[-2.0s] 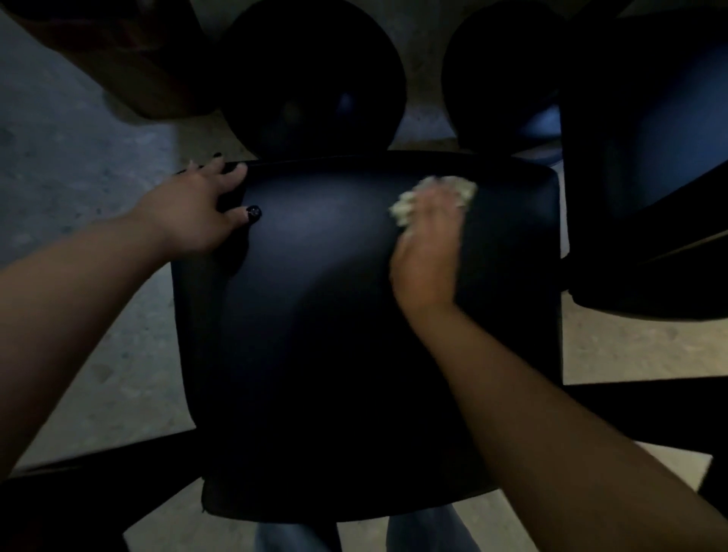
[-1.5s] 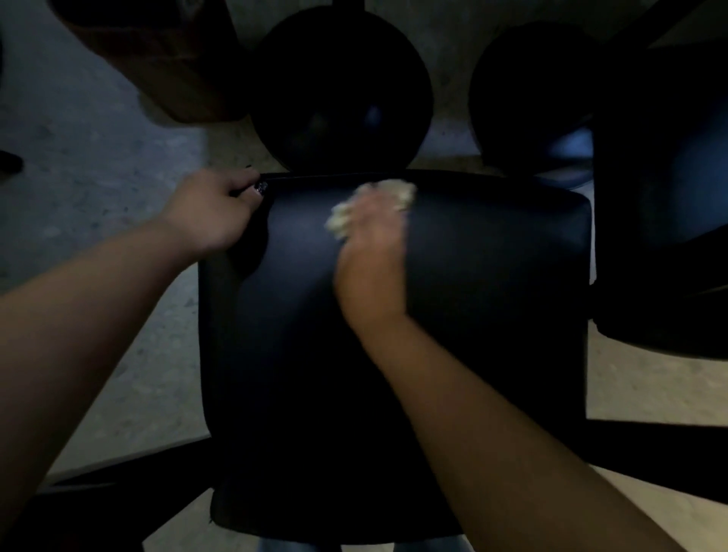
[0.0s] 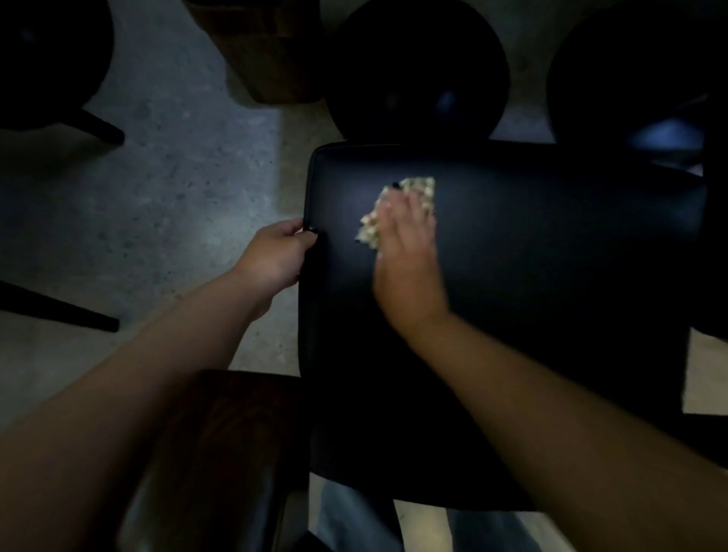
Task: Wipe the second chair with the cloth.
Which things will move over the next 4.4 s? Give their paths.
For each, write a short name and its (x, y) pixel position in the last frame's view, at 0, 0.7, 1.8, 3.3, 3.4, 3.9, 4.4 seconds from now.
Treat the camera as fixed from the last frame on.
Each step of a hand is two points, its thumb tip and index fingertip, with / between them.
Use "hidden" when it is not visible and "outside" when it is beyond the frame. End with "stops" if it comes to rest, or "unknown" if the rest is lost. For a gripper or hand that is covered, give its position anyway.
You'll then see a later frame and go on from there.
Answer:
checkered cloth: (396, 209) (415, 246) (680, 272) (646, 313) (660, 304) (630, 462) (615, 494)
left hand: (314, 237)/(334, 233) (374, 291)/(419, 184) (455, 304)/(499, 197) (513, 297)/(632, 284) stops
right hand: (395, 252)/(387, 198) (415, 301)/(413, 243) (678, 289)/(717, 266) (616, 323)/(693, 317) (623, 312)/(697, 310) (593, 445)/(650, 483) (574, 471)/(627, 508)

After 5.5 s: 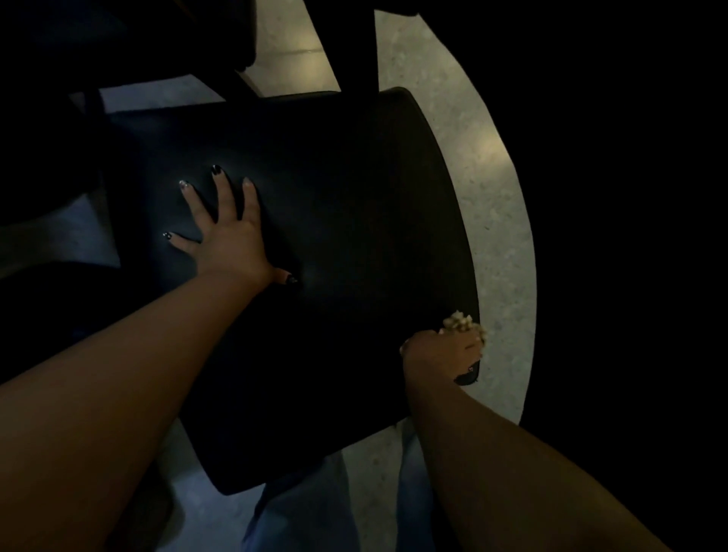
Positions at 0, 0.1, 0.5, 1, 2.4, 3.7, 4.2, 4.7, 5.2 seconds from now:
checkered cloth: (460, 327) (467, 327) (442, 277) (311, 180) (295, 241) (368, 330) (452, 325) (374, 277) (299, 270)
left hand: (292, 286)/(250, 182) (292, 286)/(250, 182) (291, 285)/(248, 181) (270, 283)/(218, 172) (253, 295)/(238, 195) (285, 354)/(280, 243) (283, 352)/(277, 240) (213, 289)/(167, 247) (212, 297)/(167, 262)
right hand: (436, 334)/(478, 335) (445, 336)/(486, 337) (442, 284)/(465, 270) (332, 199)/(313, 152) (317, 272)/(293, 243) (350, 348)/(378, 315) (440, 340)/(459, 327) (374, 290)/(386, 264) (310, 306)/(281, 275)

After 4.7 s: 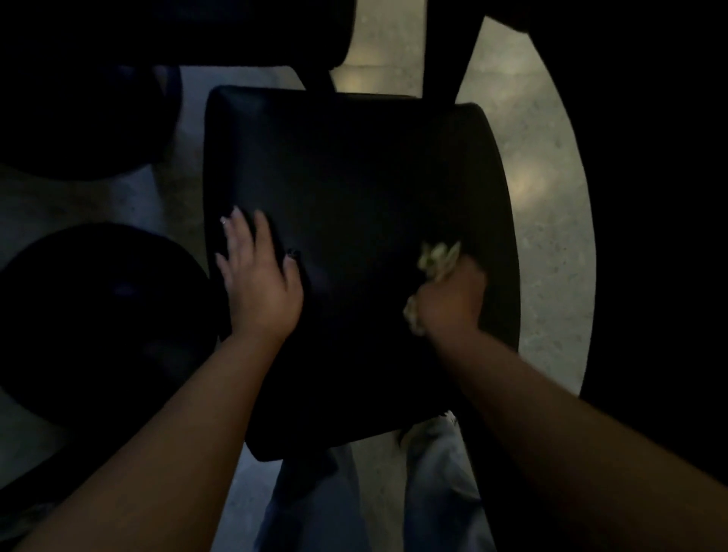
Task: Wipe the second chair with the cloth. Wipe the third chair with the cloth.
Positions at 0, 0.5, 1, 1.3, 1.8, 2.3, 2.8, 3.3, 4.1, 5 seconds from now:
checkered cloth: (433, 271) (365, 253) (361, 164) (352, 263) (372, 411) outside hidden hidden hidden hidden
left hand: (287, 257)/(254, 211) (281, 265)/(248, 226) (281, 264)/(246, 228) (275, 261)/(244, 221) (314, 364)/(287, 337) outside unknown
right hand: (433, 282)/(445, 261) (371, 289)/(347, 255) (361, 200)/(344, 163) (353, 295)/(326, 260) (369, 402)/(352, 391) outside unknown

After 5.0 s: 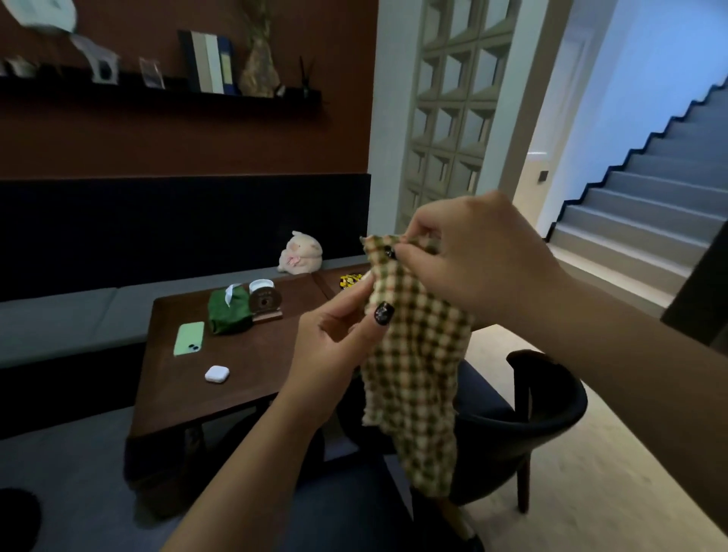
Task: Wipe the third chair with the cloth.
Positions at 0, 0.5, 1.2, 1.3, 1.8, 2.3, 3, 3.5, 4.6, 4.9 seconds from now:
checkered cloth: (415, 359) (403, 335) (393, 448) (416, 451) (531, 540) outside hidden hidden hidden hidden
black padded chair with wooden armrests: (336, 518) (336, 518) (336, 518) (336, 518) (336, 518) (379, 533) (348, 541) (331, 521) (289, 501) (286, 515)
left hand: (392, 308)/(386, 270) (376, 290)/(384, 277) (357, 412)/(356, 409) (363, 430)/(360, 422) (440, 534)/(443, 518) outside outside outside (372, 507)/(378, 527) (360, 508)/(364, 515)
right hand: (390, 238)/(399, 243) (420, 251)/(436, 235) (433, 415)/(395, 430) (430, 416)/(422, 439) (521, 517)/(520, 530) outside outside (431, 541)/(429, 533) (387, 487)/(390, 482) (387, 467)/(397, 464)

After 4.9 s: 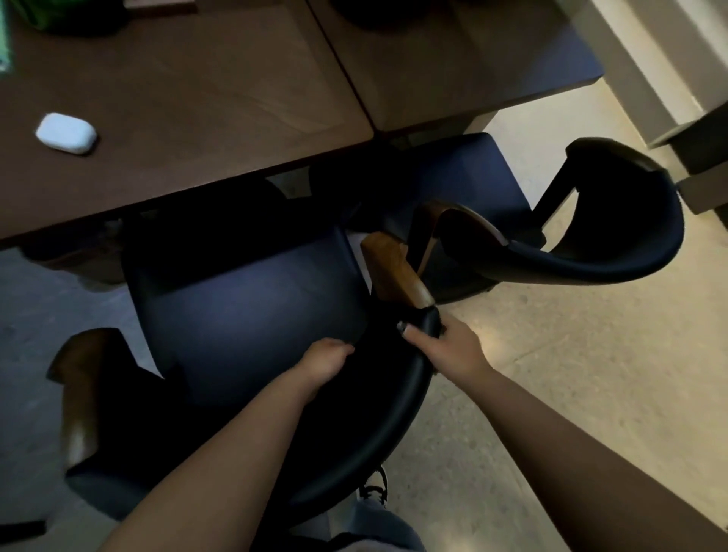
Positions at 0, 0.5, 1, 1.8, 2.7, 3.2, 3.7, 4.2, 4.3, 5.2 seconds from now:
checkered cloth: hidden (448, 334) outside hidden hidden outside outside outside outside outside
left hand: (352, 347)/(358, 357) (394, 315)/(403, 294) outside unknown
right hand: (403, 323)/(413, 313) (459, 314)/(460, 298) outside unknown

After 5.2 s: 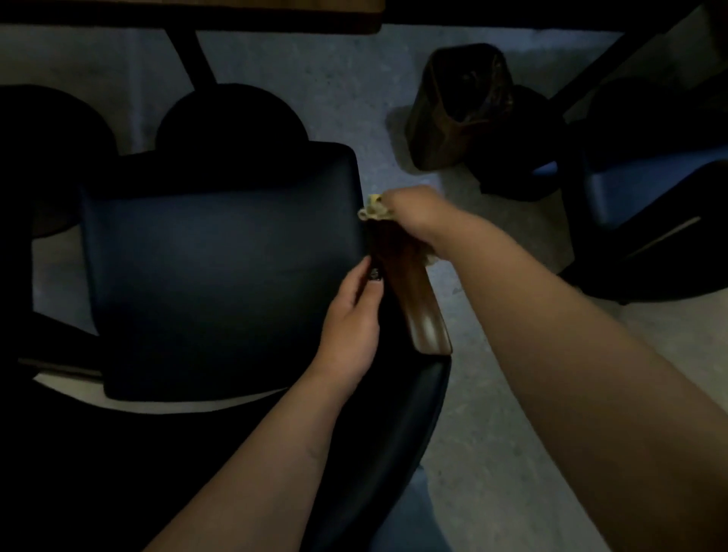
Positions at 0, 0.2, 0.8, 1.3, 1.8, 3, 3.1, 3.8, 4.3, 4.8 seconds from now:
checkered cloth: (378, 209) (398, 199) (399, 238) (401, 283) (418, 366) (343, 485) (297, 545) outside outside outside
left hand: (374, 276)/(375, 254) (380, 271)/(371, 247) (378, 271)/(374, 246) (378, 287)/(394, 270) (360, 458)/(362, 388) outside/(168, 542) outside/(99, 535) outside outside outside
right hand: (378, 200)/(378, 221) (397, 197)/(384, 217) (409, 223)/(383, 244) (391, 289)/(369, 292) (408, 338)/(386, 341) (325, 493)/(325, 457) outside/(288, 499) outside outside outside

